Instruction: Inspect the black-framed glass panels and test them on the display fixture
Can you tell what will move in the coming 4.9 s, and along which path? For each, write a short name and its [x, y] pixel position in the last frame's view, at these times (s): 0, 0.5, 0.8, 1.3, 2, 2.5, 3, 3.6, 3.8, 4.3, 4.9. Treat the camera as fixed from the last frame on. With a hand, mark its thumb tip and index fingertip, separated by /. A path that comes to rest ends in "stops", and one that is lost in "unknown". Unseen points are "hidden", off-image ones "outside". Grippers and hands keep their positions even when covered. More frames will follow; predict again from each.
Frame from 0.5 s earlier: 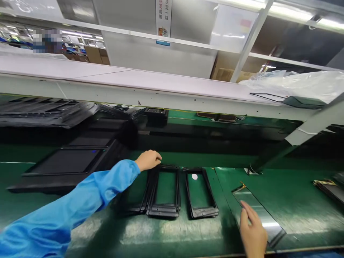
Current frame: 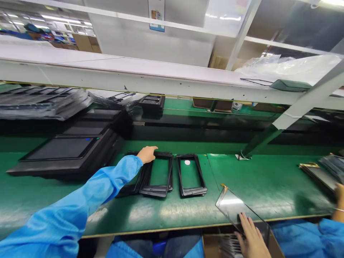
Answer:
black-bordered glass panel with blue tab: [236, 200] [236, 213] [194, 211] [174, 222] [172, 223] [160, 213] [161, 218] [161, 218] [162, 221] [161, 222] [149, 211]
thin black plastic frame: [159, 173] [158, 173] [157, 173] [157, 199] [154, 205] [162, 215] [153, 206] [154, 210] [157, 209] [158, 210] [161, 217]
left hand: [157, 156]/[157, 151] [157, 156]/[157, 151] [159, 154]/[158, 151] [151, 177]/[158, 164] [150, 195]/[159, 184] [154, 193]/[158, 178] [150, 191]/[157, 186] [151, 192]/[157, 192] [150, 192]/[153, 175] [150, 193]/[153, 179] [152, 196]/[156, 183]

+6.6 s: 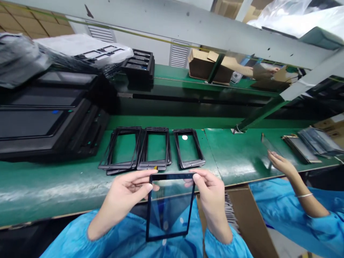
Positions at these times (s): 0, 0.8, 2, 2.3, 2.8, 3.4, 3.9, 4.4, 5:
black-bordered glass panel with blue tab: [170, 206] [170, 194] [168, 203] [162, 205] [169, 208] [175, 198] [173, 195] [168, 179] outside
thin black plastic frame: [169, 206] [170, 194] [168, 203] [162, 205] [169, 208] [175, 198] [173, 195] [168, 179] outside
left hand: [153, 182]/[156, 171] [154, 172]/[153, 166] [172, 185]/[180, 180] [168, 178]/[177, 173] [166, 180]/[171, 181] [168, 184]/[171, 168] [156, 178]/[159, 159] [148, 177]/[136, 145] outside/[21, 127]
right hand: [194, 173]/[189, 172] [208, 175]/[199, 183] [193, 183]/[190, 179] [197, 175]/[186, 173] [197, 176]/[188, 189] [205, 168]/[201, 162] [201, 180]/[199, 176] [194, 170]/[195, 165] [169, 177]/[167, 165]

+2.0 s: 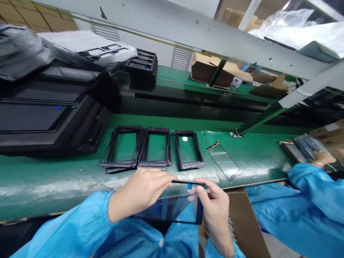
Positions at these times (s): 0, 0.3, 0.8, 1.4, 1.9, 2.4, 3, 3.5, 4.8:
black-bordered glass panel with blue tab: [169, 202] [163, 204] [170, 207] [175, 198] [174, 194] [169, 179] outside [12, 120] [12, 120]
thin black plastic frame: [169, 202] [163, 204] [170, 207] [176, 198] [174, 194] [169, 179] outside [12, 121] [12, 121]
left hand: [173, 185]/[181, 181] [170, 178]/[178, 173] [167, 180]/[171, 181] [169, 184]/[172, 168] [158, 177]/[161, 159] [151, 176]/[141, 144] [1, 140]/[25, 121] [71, 136]/[82, 127] [152, 131]/[150, 127]
right hand: [193, 183]/[190, 180] [197, 176]/[186, 174] [197, 177]/[188, 189] [206, 169]/[201, 163] [202, 180]/[199, 177] [195, 171]/[195, 166] [169, 177]/[167, 165] [221, 169]/[220, 161] unknown

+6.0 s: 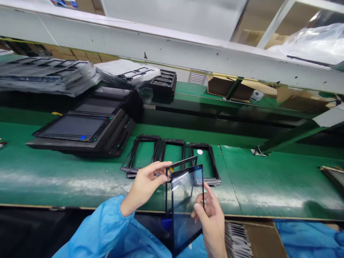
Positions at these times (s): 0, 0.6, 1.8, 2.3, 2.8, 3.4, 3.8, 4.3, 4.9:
black-bordered glass panel with green tab: [188, 208] [189, 208] [186, 203] [187, 207] [196, 217] [191, 215] [191, 205] [191, 203] [190, 218]
thin black plastic frame: [181, 192] [182, 195] [186, 205] [185, 209] [188, 220] [184, 215] [186, 207] [184, 203] [184, 219]
left hand: [169, 176]/[171, 164] [171, 177]/[172, 163] [173, 180]/[174, 166] [174, 184]/[175, 172] [171, 194]/[174, 182] [179, 197]/[184, 181] [173, 185]/[167, 177] [173, 184]/[175, 166] [190, 198]/[198, 198]
right hand: [196, 201]/[204, 184] [196, 202]/[205, 184] [196, 202]/[206, 185] [205, 199]/[211, 183] [211, 190]/[206, 190] [205, 191]/[196, 194] [217, 192]/[211, 201] [210, 195]/[208, 191] [200, 200]/[193, 187]

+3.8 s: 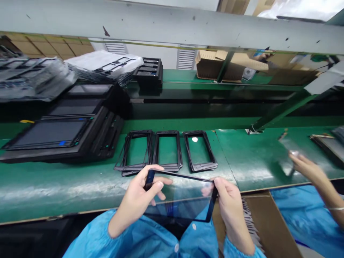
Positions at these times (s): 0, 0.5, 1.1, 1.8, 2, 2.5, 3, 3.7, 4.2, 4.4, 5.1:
black-bordered glass panel with green tab: [180, 196] [178, 193] [178, 209] [182, 207] [187, 212] [182, 198] [184, 211] [66, 106] [67, 108] [70, 107] [70, 107]
thin black plastic frame: [180, 196] [178, 193] [178, 209] [182, 207] [187, 212] [182, 198] [184, 211] [65, 106] [66, 108] [70, 108] [70, 108]
black-bordered glass panel: [290, 153] [290, 153] [290, 153] [290, 153] [290, 153] [290, 153] [290, 153] [290, 153] [290, 153] [267, 180] [262, 182]
left hand: [165, 177]/[160, 170] [166, 176]/[166, 158] [185, 187]/[193, 185] [172, 179]/[177, 170] [181, 198]/[186, 171] [165, 178]/[162, 170] [182, 190]/[185, 190] [66, 115]/[77, 108] [90, 112]/[90, 107] [121, 120]/[125, 118] [160, 129]/[159, 125]
right hand: [212, 176]/[207, 186] [205, 181]/[203, 177] [194, 187]/[188, 175] [204, 177]/[196, 188] [187, 182]/[186, 192] [214, 185]/[209, 174] [202, 193]/[202, 187] [185, 175]/[182, 164] unknown

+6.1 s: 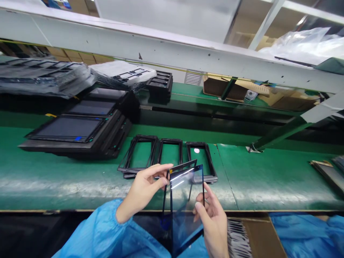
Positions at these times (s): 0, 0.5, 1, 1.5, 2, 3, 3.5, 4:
black-bordered glass panel: [188, 209] [185, 206] [182, 200] [183, 200] [182, 197] [190, 206] [188, 211] [187, 204]
thin black plastic frame: [179, 193] [183, 204] [183, 203] [181, 204] [184, 205] [182, 214] [180, 222] [179, 210]
left hand: [170, 178]/[172, 166] [171, 180]/[172, 166] [170, 178]/[171, 164] [170, 179]/[171, 165] [170, 178]/[171, 164] [170, 190]/[172, 179] [168, 188]/[171, 179] [175, 192]/[181, 182]
right hand: [197, 200]/[204, 184] [196, 200]/[204, 184] [194, 200]/[203, 183] [195, 200]/[202, 182] [195, 200]/[202, 183] [205, 179]/[200, 184] [202, 189]/[197, 183] [210, 188]/[199, 186]

